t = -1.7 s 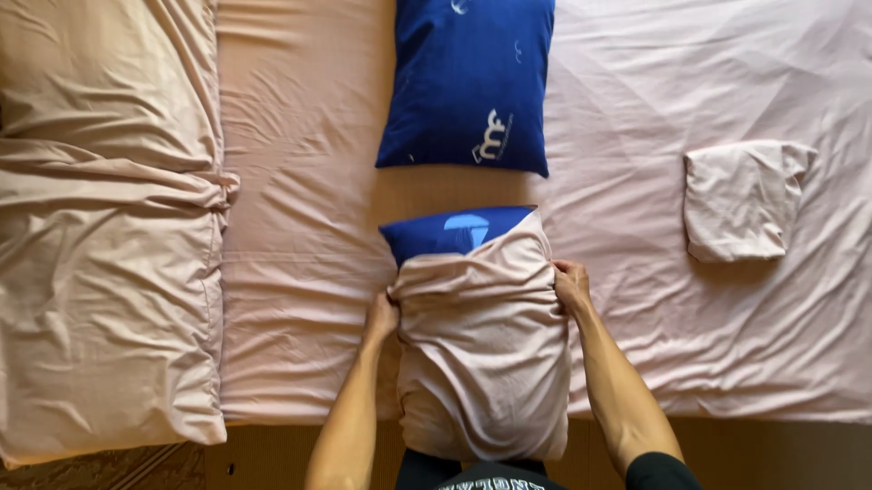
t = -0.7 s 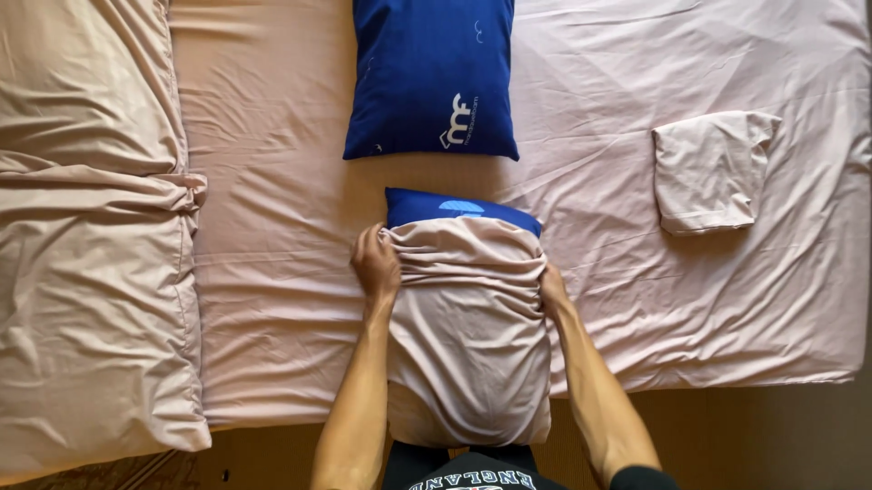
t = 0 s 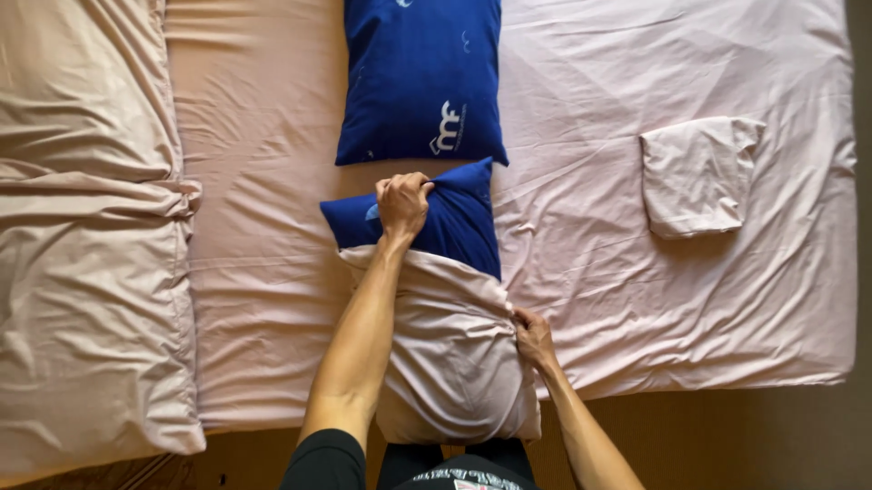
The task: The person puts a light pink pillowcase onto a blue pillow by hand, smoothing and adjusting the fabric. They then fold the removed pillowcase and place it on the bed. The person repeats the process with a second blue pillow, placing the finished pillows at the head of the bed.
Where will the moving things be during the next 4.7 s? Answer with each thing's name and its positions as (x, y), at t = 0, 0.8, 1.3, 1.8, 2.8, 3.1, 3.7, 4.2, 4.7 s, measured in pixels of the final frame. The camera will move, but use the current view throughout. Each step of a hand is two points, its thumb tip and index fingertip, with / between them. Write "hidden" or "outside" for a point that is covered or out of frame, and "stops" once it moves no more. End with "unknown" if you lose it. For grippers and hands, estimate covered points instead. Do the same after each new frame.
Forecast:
blue pillow with sailboat print: (439, 289) (428, 302) (414, 290) (411, 288) (434, 229) (433, 228) (448, 256) (455, 240) (468, 129)
light pink pillowcase: (450, 351) (447, 352) (432, 355) (439, 363) (443, 318) (437, 309) (446, 332) (451, 297) (451, 267)
left hand: (427, 185)/(421, 185) (369, 364)/(367, 359) (360, 296)/(353, 279) (356, 336)/(337, 315) (377, 242)/(350, 219) (373, 291)/(362, 271) (383, 358)/(371, 345) (400, 336)/(365, 297) (383, 358)/(333, 299)
right hand: (513, 317)/(504, 308) (476, 296)/(483, 280) (476, 324)/(493, 326) (441, 251)/(451, 235) (490, 220)/(519, 200) (507, 291)/(517, 282) (514, 356)/(515, 352) (512, 329)/(528, 306) (545, 334)/(556, 303)

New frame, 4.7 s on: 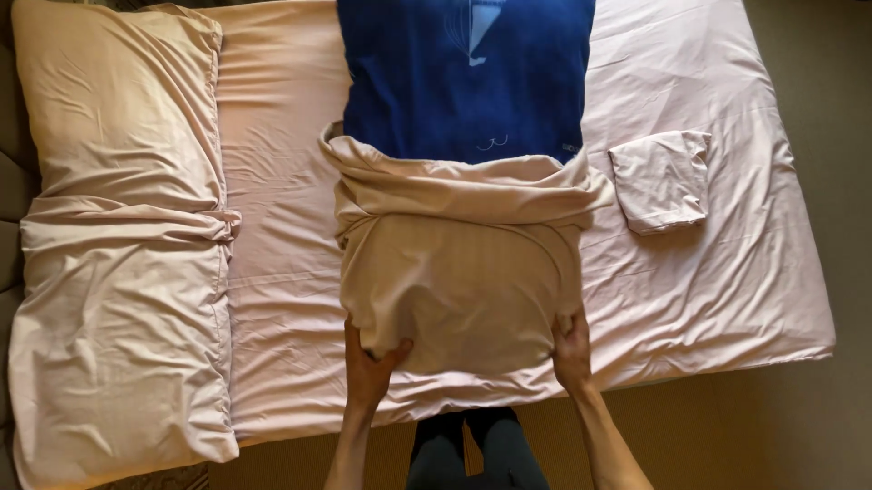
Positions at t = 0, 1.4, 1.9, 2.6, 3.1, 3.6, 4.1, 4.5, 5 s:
blue pillow with sailboat print: (466, 150) (445, 226) (443, 232) (438, 243) (442, 253) (441, 250) (443, 258) (450, 263) (449, 285)
light pink pillowcase: (463, 265) (450, 314) (447, 320) (444, 332) (446, 339) (446, 334) (445, 349) (446, 360) (453, 381)
left hand: (412, 343)/(364, 300) (400, 311)/(387, 293) (378, 373)/(375, 359) (385, 357)/(382, 346) (371, 364)/(376, 350) (380, 299)/(373, 297) (400, 350)/(360, 327) (408, 330)/(370, 305) (403, 364)/(387, 359)
right hand: (553, 320)/(559, 294) (498, 296)/(510, 282) (530, 350)/(523, 345) (510, 331)/(510, 327) (520, 342)/(512, 343) (501, 288)/(518, 276) (500, 331)/(524, 306) (497, 328)/(514, 308) (521, 350)/(517, 364)

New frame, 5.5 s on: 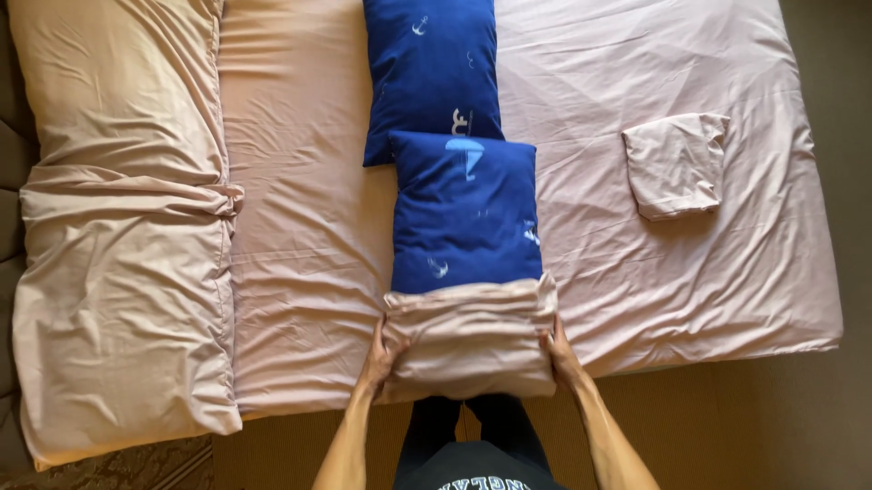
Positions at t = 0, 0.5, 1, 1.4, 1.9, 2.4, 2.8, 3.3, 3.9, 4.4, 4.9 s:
blue pillow with sailboat print: (466, 252) (465, 277) (460, 282) (458, 305) (469, 303) (463, 283) (439, 183) (451, 202) (447, 223) (443, 257) (447, 269)
light pink pillowcase: (469, 340) (466, 370) (466, 393) (470, 443) (482, 401) (469, 389) (455, 327) (458, 332) (455, 353) (459, 365) (459, 375)
left hand: (407, 343)/(383, 315) (417, 406)/(393, 385) (402, 467)/(404, 463) outside (428, 325)/(394, 312) (422, 306)/(401, 294) (394, 228)/(371, 214) (404, 323)/(385, 307) (401, 403)/(401, 399) (418, 394)/(405, 379) (426, 402)/(426, 410)
right hand: (544, 335)/(548, 310) (524, 397)/(528, 378) (534, 441)/(535, 434) outside/(550, 488) (542, 356)/(541, 356) (524, 326)/(519, 327) (510, 239)/(524, 223) (515, 324)/(518, 305) (526, 413)/(520, 405) (525, 360)/(540, 333) (520, 379)/(511, 382)

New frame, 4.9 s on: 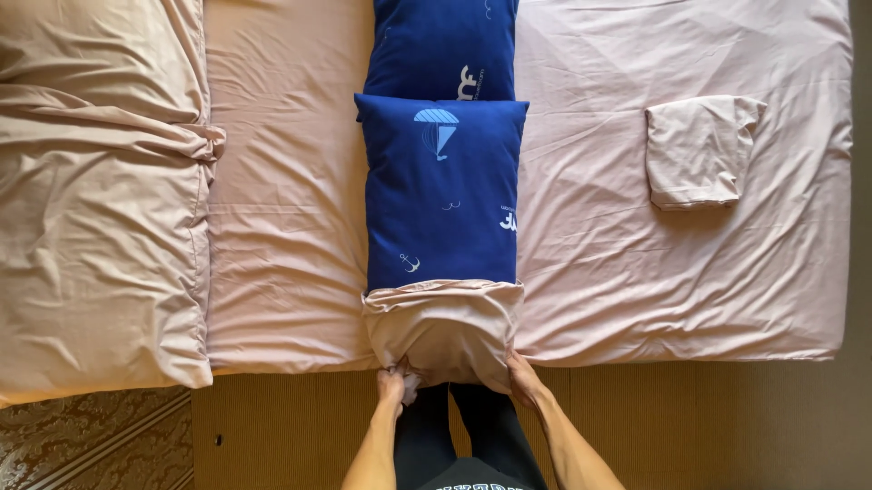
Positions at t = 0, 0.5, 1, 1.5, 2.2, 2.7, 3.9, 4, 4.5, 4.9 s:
blue pillow with sailboat print: (441, 225) (444, 195) (454, 212) (467, 218) (481, 230) (499, 147) (445, 102) (440, 104) (437, 101) (444, 100)
light pink pillowcase: (443, 333) (445, 308) (450, 328) (452, 330) (463, 326) (493, 290) (460, 242) (456, 244) (452, 243) (467, 270)
left hand: (407, 357)/(407, 365) (391, 341)/(357, 318) (430, 352)/(378, 317) (421, 341)/(377, 316) (424, 352)/(391, 322) (442, 334)/(412, 286) (412, 243)/(382, 219) (410, 240)/(380, 218) (411, 206)/(370, 184) (406, 253)/(406, 244)
right hand: (504, 344)/(495, 345) (512, 323)/(528, 299) (476, 348)/(528, 304) (494, 336)/(528, 312) (517, 354)/(527, 329) (575, 314)/(581, 277) (516, 248)/(518, 246) (512, 258)/(510, 254) (494, 194)/(522, 170) (506, 257)/(506, 250)

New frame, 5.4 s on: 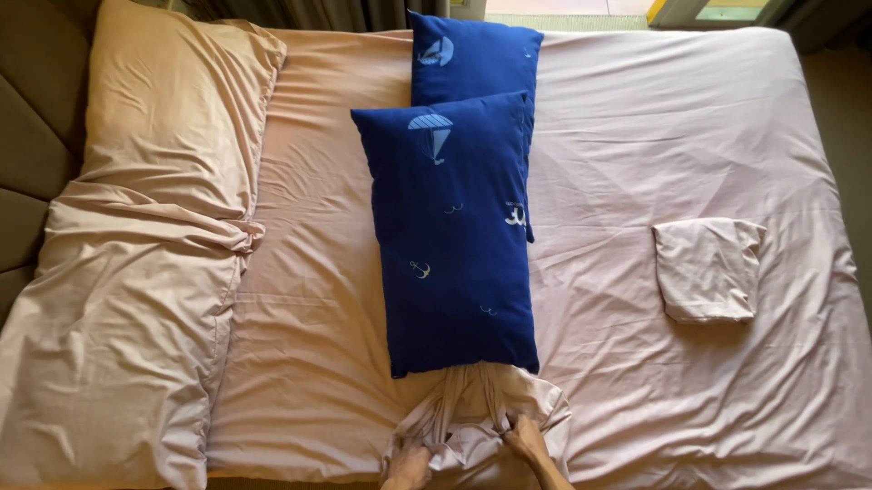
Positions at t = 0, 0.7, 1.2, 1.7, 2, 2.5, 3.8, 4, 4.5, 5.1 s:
blue pillow with sailboat print: (451, 238) (442, 230) (416, 266) (282, 102) (385, 247) stops
light pink pillowcase: (477, 425) (467, 417) (467, 417) (467, 417) (467, 417) (465, 431) (724, 320) (654, 356) (569, 362) (575, 356)
left hand: (425, 472)/(440, 448) (403, 296)/(372, 284) (362, 301)/(343, 287) (247, 142)/(228, 125) (268, 164)/(235, 142) (419, 378)/(398, 350) (634, 283)/(619, 272) (562, 464)/(564, 443) outside (512, 486)/(506, 482)
right hand: (506, 430)/(507, 423) (510, 296)/(541, 275) (460, 308)/(490, 281) (348, 141)/(385, 112) (390, 201)/(423, 175) (486, 392)/(502, 360) outside outside outside outside/(650, 489)

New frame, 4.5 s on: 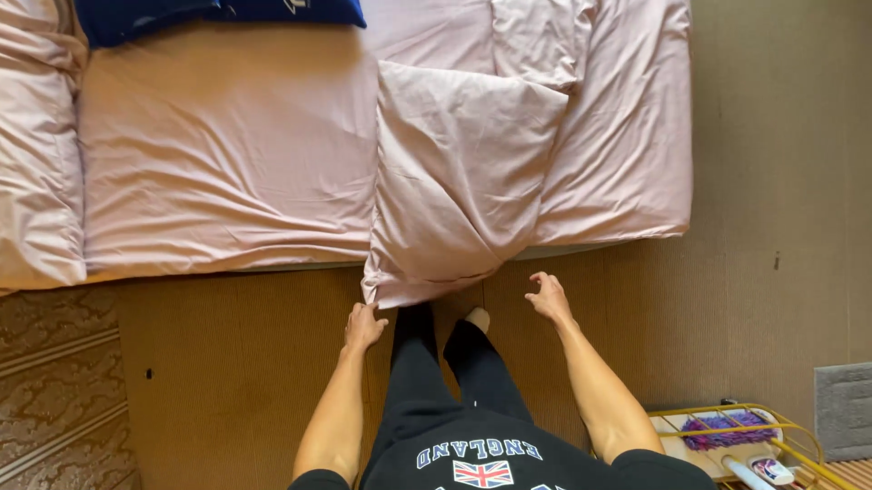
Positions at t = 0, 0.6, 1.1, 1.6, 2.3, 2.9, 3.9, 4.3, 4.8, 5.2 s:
light pink pillowcase: (461, 180) (468, 175) (476, 181) (472, 207) (450, 202) (440, 182) (433, 171) (438, 204) (445, 204) (445, 193)
left hand: (386, 322)/(375, 303) (384, 274)/(381, 273) (404, 219)/(396, 215) (311, 204)/(321, 193) (186, 234)/(189, 224) (324, 153)/(306, 129) (326, 183)/(323, 179) (340, 248)/(338, 251) (347, 156)/(336, 158) (329, 123)/(329, 127)
right hand: (525, 293)/(533, 279) (502, 271)/(509, 267) (544, 238)/(548, 235) (631, 206)/(638, 212) (691, 196)/(716, 178) (518, 149)/(530, 117) (537, 175)/(534, 177) (540, 228)/(536, 228) (526, 133)/(540, 133) (556, 111)/(556, 114)

